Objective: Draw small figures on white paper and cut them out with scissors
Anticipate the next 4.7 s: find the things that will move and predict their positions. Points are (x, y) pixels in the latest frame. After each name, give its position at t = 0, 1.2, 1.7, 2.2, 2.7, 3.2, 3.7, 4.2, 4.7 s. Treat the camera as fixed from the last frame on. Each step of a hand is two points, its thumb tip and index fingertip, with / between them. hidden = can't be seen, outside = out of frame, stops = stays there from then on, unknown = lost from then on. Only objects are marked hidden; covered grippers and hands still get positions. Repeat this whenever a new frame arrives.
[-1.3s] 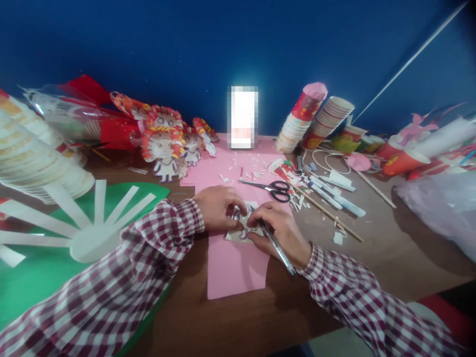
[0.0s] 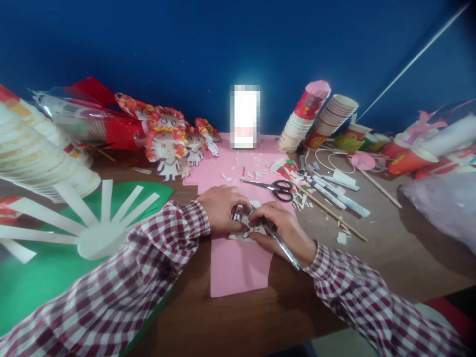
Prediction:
silver pen: (283, 246) (281, 212) (281, 212) (279, 213) (286, 211) (281, 213) stops
right hand: (254, 234)/(252, 222) (257, 223)/(258, 225) (257, 223)/(257, 226) (256, 224)/(258, 227) (259, 226)/(259, 225) (258, 227)/(257, 226) (256, 227)/(256, 228) stops

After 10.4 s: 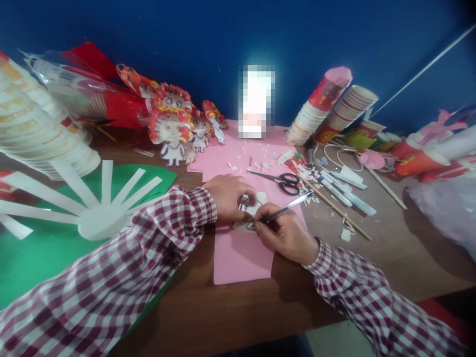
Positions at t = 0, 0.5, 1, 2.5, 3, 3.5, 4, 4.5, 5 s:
silver pen: (284, 209) (284, 207) (283, 208) (285, 203) (285, 203) (285, 202) (289, 199) (286, 209) (286, 209)
right hand: (257, 224)/(256, 225) (259, 224)/(258, 225) (258, 224)/(256, 226) (263, 219)/(263, 221) (262, 220)/(262, 222) (262, 220)/(262, 222) (265, 216)/(267, 219) (258, 223)/(256, 221) (257, 221)/(255, 220)

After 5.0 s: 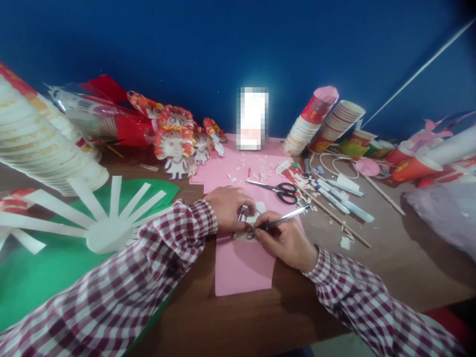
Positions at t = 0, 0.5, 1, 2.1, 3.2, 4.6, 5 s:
silver pen: (283, 218) (283, 218) (289, 215) (315, 197) (321, 192) (293, 217) (298, 210)
small paper figure template: (251, 219) (251, 219) (252, 220) (237, 203) (199, 195) stops
white paper piece: (242, 235) (243, 235) (243, 235) (258, 228) stops
left hand: (250, 227)/(252, 215) (249, 227)/(251, 215) (251, 227)/(252, 215) (245, 208)/(245, 201) (208, 171)/(205, 168) (251, 301)/(252, 287) (243, 331)/(241, 319)
right hand: (256, 231)/(254, 230) (256, 231)/(254, 230) (261, 229)/(260, 230) (295, 210)/(292, 212) (305, 196)/(297, 201) (291, 208)/(283, 188) (296, 203)/(292, 182)

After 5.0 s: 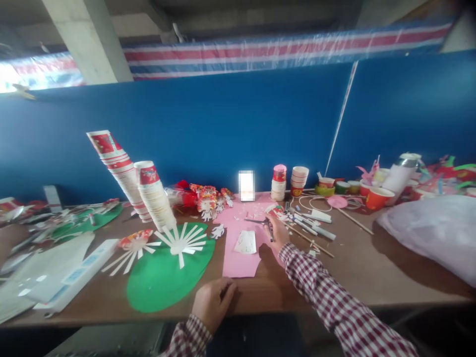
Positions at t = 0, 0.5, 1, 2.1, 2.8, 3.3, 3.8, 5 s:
silver pen: (270, 230) (253, 236) (235, 241) (304, 228) hidden hidden hidden hidden
black-handled scissors: (257, 221) (257, 221) (257, 221) (257, 221) (257, 221) (261, 221) (275, 232) (279, 234)
left hand: (233, 284)/(235, 289) (232, 289)/(234, 291) (232, 288)/(234, 289) (234, 289)/(234, 290) (232, 288)/(234, 290) (228, 337)/(234, 339) outside/(214, 340) (213, 343)/(201, 308)
right hand: (267, 226)/(264, 214) (248, 237)/(242, 234) (234, 231)/(235, 225) (305, 230)/(306, 225) unknown

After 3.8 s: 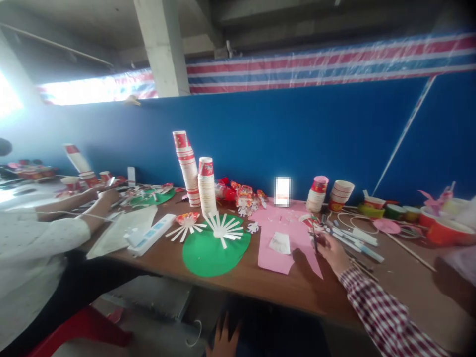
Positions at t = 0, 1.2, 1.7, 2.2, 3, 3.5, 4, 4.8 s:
left hand: (231, 348)/(241, 320) (242, 321)/(231, 290) unknown
right hand: (313, 240)/(312, 232) (313, 244)/(315, 235) (311, 242)/(314, 234) (308, 233)/(311, 228) stops

